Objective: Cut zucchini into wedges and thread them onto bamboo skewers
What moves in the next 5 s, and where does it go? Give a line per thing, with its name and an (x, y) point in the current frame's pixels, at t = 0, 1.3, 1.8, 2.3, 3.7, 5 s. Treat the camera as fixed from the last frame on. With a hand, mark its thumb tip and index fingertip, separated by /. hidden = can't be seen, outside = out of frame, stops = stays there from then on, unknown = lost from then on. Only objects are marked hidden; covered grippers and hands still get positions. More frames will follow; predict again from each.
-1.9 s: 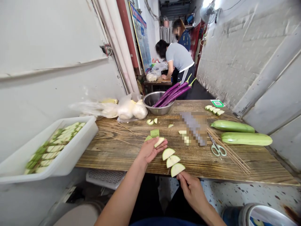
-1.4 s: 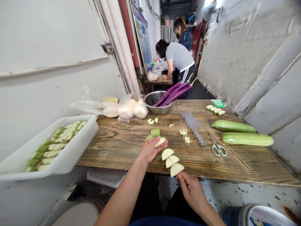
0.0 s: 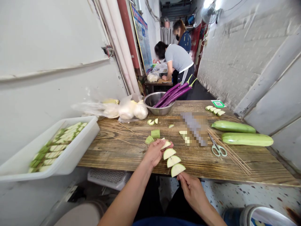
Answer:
bamboo skewer with zucchini wedges: (174, 161) (174, 161) (176, 162) (176, 162) (176, 149) (177, 150)
half-moon zucchini wedge: (166, 144) (166, 144) (168, 146) (170, 148) (170, 133) (169, 133)
left hand: (168, 140)/(169, 142) (167, 142)/(168, 141) (168, 143)/(169, 142) (170, 145)/(171, 144) (173, 146)/(177, 145) (177, 147)/(178, 147)
right hand: (180, 176)/(178, 183) (182, 175)/(179, 182) (184, 176)/(181, 184) (184, 176)/(182, 184) (180, 169)/(175, 169) (179, 167)/(175, 169)

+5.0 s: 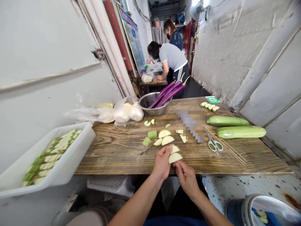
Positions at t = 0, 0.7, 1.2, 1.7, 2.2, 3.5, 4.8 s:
bamboo skewer with zucchini wedges: (173, 149) (171, 151) (170, 151) (169, 153) (169, 151) (142, 148) (111, 131)
half-moon zucchini wedge: (164, 133) (162, 135) (162, 135) (162, 137) (160, 137) (130, 136) (99, 117)
left hand: (173, 146)/(174, 146) (167, 138)/(168, 139) (163, 136)/(167, 137) (161, 134)/(162, 133) (156, 133)/(163, 133) (131, 146)/(137, 141) (109, 148)/(116, 149)
right hand: (177, 165)/(172, 168) (177, 167)/(172, 168) (177, 167)/(173, 169) (176, 167)/(173, 171) (176, 166)/(172, 169) (147, 173)/(145, 173) (135, 172)/(135, 159)

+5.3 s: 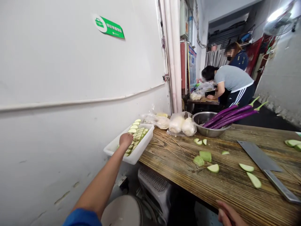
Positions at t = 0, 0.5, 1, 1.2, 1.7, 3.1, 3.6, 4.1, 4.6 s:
bamboo skewer: hidden hidden hidden outside outside (238, 163) (274, 183) outside outside
half-moon zucchini wedge: (214, 168) (214, 168) (214, 168) (214, 168) (218, 164) (201, 166) (218, 185) (216, 179) (217, 181)

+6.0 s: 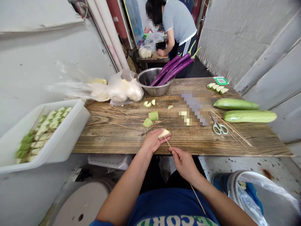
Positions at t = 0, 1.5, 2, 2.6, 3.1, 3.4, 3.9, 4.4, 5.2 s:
bamboo skewer: (184, 175) (175, 170) (174, 169) (178, 172) (174, 169) (173, 170) (173, 170) (172, 170) (173, 160)
right hand: (173, 151)/(167, 149) (169, 150)/(164, 149) (168, 149)/(164, 150) (169, 151)/(165, 142) (169, 151)/(165, 144) (169, 150)/(164, 148) (169, 149)/(164, 148) (168, 148)/(163, 149) (170, 147)/(165, 151)

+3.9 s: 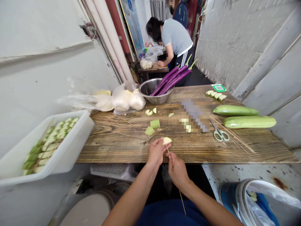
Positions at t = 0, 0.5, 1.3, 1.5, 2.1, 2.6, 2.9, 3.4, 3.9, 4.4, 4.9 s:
bamboo skewer: (175, 179) (175, 179) (175, 169) (180, 158) (196, 157) (192, 154) (185, 156) (182, 162) (182, 163) (182, 165) (183, 168)
half-moon zucchini wedge: (167, 141) (167, 141) (166, 137) (178, 144) (191, 141) (187, 143) (178, 146) (174, 150) stops
small zucchini wedge: hidden hidden hidden hidden hidden (165, 120) (164, 126) (159, 130) (160, 132) stops
green zucchini chunk: (155, 124) (155, 124) (155, 124) (155, 124) (158, 124) (166, 127) (174, 131) stops
left hand: (164, 138)/(165, 139) (165, 138)/(165, 140) (164, 135)/(165, 137) (177, 140)/(177, 141) (158, 127)/(162, 120) (164, 118)/(165, 121) (162, 126)/(164, 125) (159, 127)/(159, 127) (159, 130)/(159, 129) stops
right hand: (171, 157)/(166, 156) (170, 156)/(165, 157) (172, 156)/(167, 159) (178, 151)/(174, 156) (192, 147)/(188, 150) (190, 150)/(185, 153) (181, 152)/(178, 156) (177, 156)/(174, 161) stops

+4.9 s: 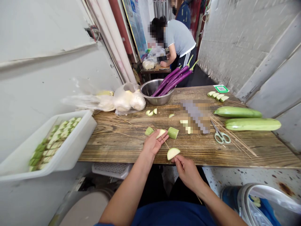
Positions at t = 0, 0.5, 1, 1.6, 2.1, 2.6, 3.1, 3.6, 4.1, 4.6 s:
bamboo skewer: (182, 169) (181, 170) (181, 171) (182, 172) (183, 172) (183, 172) (182, 172) (183, 173) (185, 175) (182, 173)
small zucchini wedge: (161, 133) (162, 134) (164, 135) stops
left hand: (160, 131)/(160, 131) (161, 132)/(162, 132) (163, 133)/(163, 133) (164, 133)/(165, 133) stops

